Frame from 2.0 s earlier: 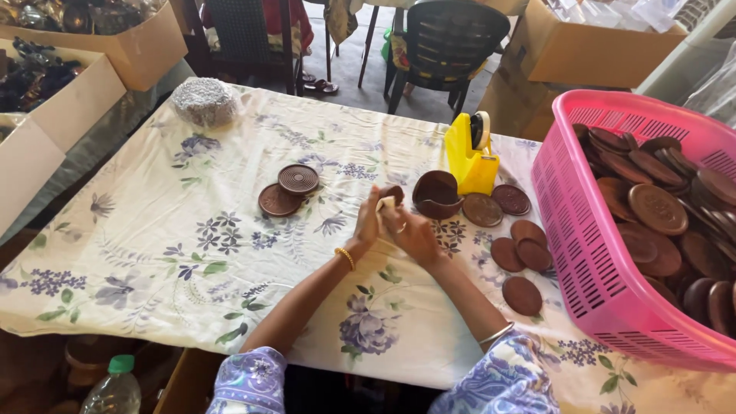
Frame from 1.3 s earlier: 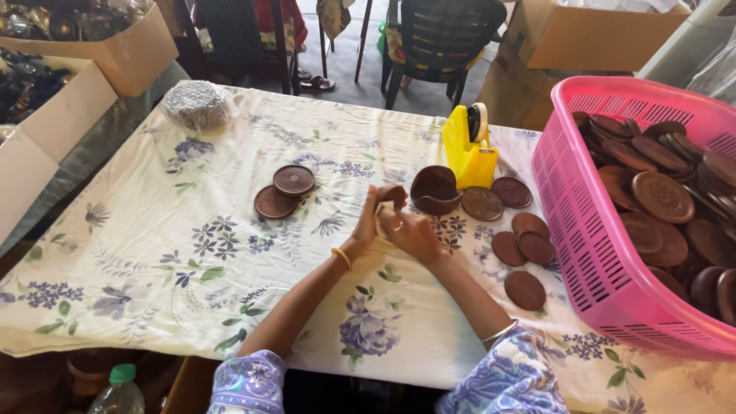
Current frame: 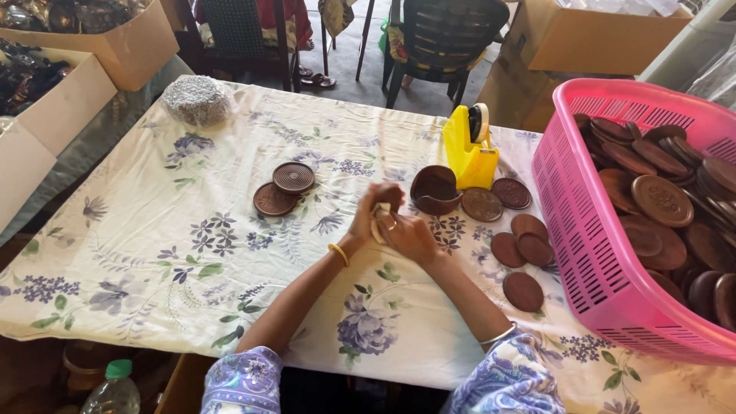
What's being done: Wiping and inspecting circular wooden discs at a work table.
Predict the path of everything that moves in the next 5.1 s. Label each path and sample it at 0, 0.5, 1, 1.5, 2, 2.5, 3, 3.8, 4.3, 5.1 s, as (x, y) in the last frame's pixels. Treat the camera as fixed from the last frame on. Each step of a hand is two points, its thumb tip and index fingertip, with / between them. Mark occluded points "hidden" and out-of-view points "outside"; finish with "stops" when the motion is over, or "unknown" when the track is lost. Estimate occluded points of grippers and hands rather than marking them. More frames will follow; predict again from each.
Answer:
round dark wooden coaster: (388, 199) (390, 200) (384, 207) (370, 199) (373, 202) (379, 198) (385, 206) (392, 200) (384, 212) (388, 204)
small beige wiping cloth: (379, 221) (396, 209) (392, 213) (378, 202) (385, 202) (377, 221) (396, 203) (389, 210) (390, 202) (381, 211)
left hand: (370, 183)/(397, 186) (386, 191)/(401, 189) (373, 185)/(389, 181) (348, 180)/(376, 178) (351, 179)/(379, 178) (361, 180)/(385, 179) (380, 187)/(398, 188) (387, 189)/(404, 186) (390, 216)/(390, 210) (388, 217)/(388, 209)
right hand: (379, 221)/(383, 213) (390, 212)/(399, 197) (396, 208)/(400, 193) (384, 208)/(385, 199) (396, 211)/(389, 189) (379, 228)/(375, 222) (400, 201)/(405, 194) (389, 211)/(392, 205) (402, 202)/(405, 185) (387, 218)/(375, 199)

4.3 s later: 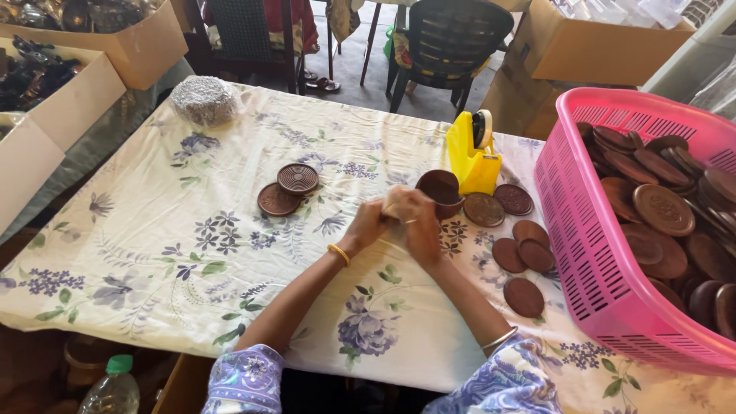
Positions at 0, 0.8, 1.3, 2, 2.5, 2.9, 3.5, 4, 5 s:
round dark wooden coaster: (389, 214) (393, 207) (396, 202) (395, 205) (396, 195) (391, 210) (382, 196) (391, 205) (386, 201)
small beige wiping cloth: (396, 204) (387, 213) (409, 203) (407, 198) (413, 201) (396, 206) (402, 209) (401, 201) (368, 210)
left hand: (395, 219)/(395, 213) (392, 219)/(393, 211) (403, 209)/(401, 191) (396, 207)/(395, 199) (393, 200)/(391, 192) (391, 214)/(396, 194) (379, 186)/(367, 168) (377, 187)/(409, 184) (360, 189)/(394, 180)
right hand: (408, 205)/(412, 187) (392, 219)/(382, 200) (414, 199)/(413, 185) (411, 201)/(413, 183) (420, 198)/(423, 182) (405, 211)/(396, 193) (409, 205)/(415, 186) (408, 202)/(408, 179) (374, 223)/(367, 196)

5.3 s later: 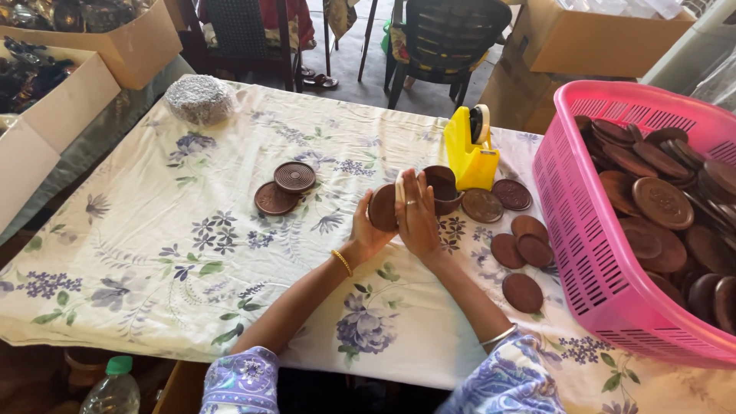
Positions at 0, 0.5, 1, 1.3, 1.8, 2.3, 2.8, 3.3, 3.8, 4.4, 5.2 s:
round dark wooden coaster: (386, 208) (390, 220) (393, 232) (395, 227) (384, 188) (434, 183) (434, 185) stops
round dark wooden coaster: (294, 176) (294, 176) (294, 176) (294, 176) (294, 176) (294, 176) (294, 176) (294, 176) (294, 176) (381, 209) (373, 219)
small beige wiping cloth: (399, 194) (384, 214) (403, 208) (412, 206) (390, 214) hidden hidden hidden (386, 213) (404, 207) (377, 201)
left hand: (369, 191)/(395, 187) (368, 192)/(404, 191) (403, 214)/(407, 223) (397, 214)/(395, 217) (387, 191)/(381, 181) (433, 197)/(442, 185) (441, 198)/(452, 184) (451, 215)/(438, 205) (380, 180)/(376, 160) (378, 198)/(374, 190) (380, 225)/(379, 215)
right hand: (398, 202)/(398, 176) (381, 221)/(384, 189) (397, 210)/(402, 197) (414, 191)/(411, 190) (385, 216)/(388, 211) (387, 223)/(391, 207) (385, 223)/(396, 202) (391, 224)/(395, 198) (384, 218)/(386, 209) (403, 204)/(407, 195) (381, 207)/(383, 187)

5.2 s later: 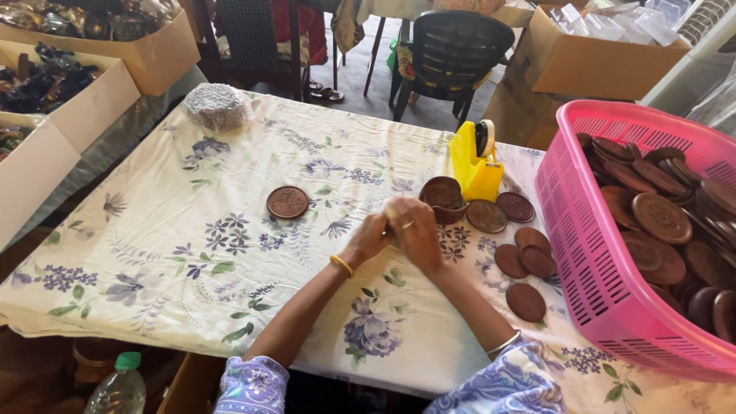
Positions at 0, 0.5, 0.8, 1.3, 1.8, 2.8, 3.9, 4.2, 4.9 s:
round dark wooden coaster: (390, 225) (392, 223) (401, 217) (388, 225) (395, 218) (390, 218) (402, 237) (406, 241) (412, 227)
small beige wiping cloth: (394, 208) (397, 210) (410, 216) (391, 209) (414, 218) (408, 215) (414, 225) (414, 221) (424, 222)
left hand: (393, 232)/(392, 222) (398, 229)/(396, 213) (406, 229)/(397, 209) (396, 232)/(392, 228) (399, 228)/(386, 225) (395, 226)/(381, 224) (407, 241)/(402, 232) (403, 244)/(402, 238) (417, 235)/(407, 227)
right hand: (398, 214)/(401, 195) (405, 214)/(405, 200) (418, 208)/(415, 199) (395, 228)/(384, 210) (416, 212)/(417, 203) (412, 214)/(415, 199) (420, 237)/(415, 214) (417, 241)/(407, 222) (431, 216)/(428, 206)

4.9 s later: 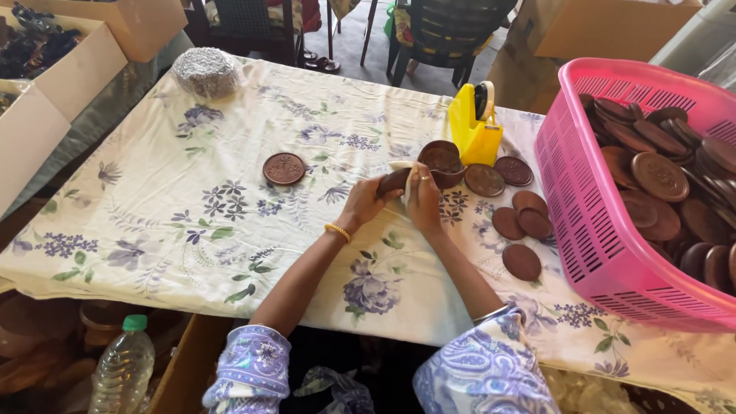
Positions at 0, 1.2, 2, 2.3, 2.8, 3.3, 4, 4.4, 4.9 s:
round dark wooden coaster: (396, 182) (383, 193) (395, 181) (381, 191) (386, 185) (396, 181) (398, 179) (387, 197) (382, 195)
small beige wiping cloth: (408, 178) (381, 170) (405, 174) (384, 170) (399, 170) (409, 171) (411, 169) (375, 185) (388, 178)
left hand: (401, 191)/(392, 185) (386, 193)/(384, 192) (398, 191)/(393, 183) (382, 196)/(384, 190) (392, 192)/(390, 180) (394, 190)/(391, 182) (397, 192)/(393, 181) (390, 196)/(393, 179) (380, 200)/(386, 194)
right hand: (415, 172)/(412, 163) (392, 185)/(382, 169) (409, 186)/(414, 162) (389, 192)/(382, 164) (408, 185)/(405, 165) (403, 191)/(417, 156) (410, 183)/(417, 158) (382, 206)/(377, 180) (377, 212)/(390, 168)

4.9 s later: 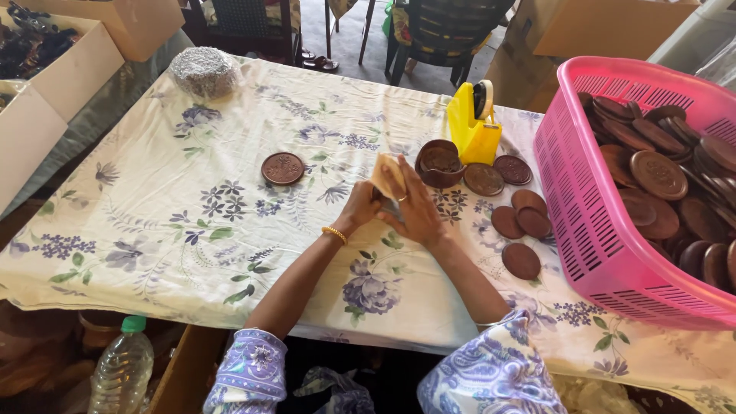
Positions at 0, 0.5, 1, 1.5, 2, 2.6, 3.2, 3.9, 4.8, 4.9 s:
round dark wooden coaster: (381, 194) (391, 179) (389, 181) (389, 195) (391, 196) (393, 197) (371, 182) (385, 182) (386, 189) (375, 179)
small beige wiping cloth: (386, 177) (379, 181) (395, 165) (388, 171) (380, 177) (401, 200) (386, 201) (390, 187) (393, 174) (382, 178)
left hand: (378, 199)/(384, 193) (366, 167)/(390, 172) (355, 161)/(397, 169) (367, 170)/(400, 176) (363, 169)/(392, 174) (408, 205)/(410, 195) (378, 174)/(373, 177) (371, 168)/(393, 174) (359, 169)/(393, 173) (353, 165)/(390, 168)
right hand: (375, 211)/(388, 166) (377, 204)/(376, 173) (386, 191)/(403, 155) (396, 180)/(392, 167) (376, 196)/(376, 174) (409, 173)/(407, 168) (387, 200)/(400, 179) (380, 204)/(390, 193) (379, 205)/(389, 165) (370, 218)/(368, 185)

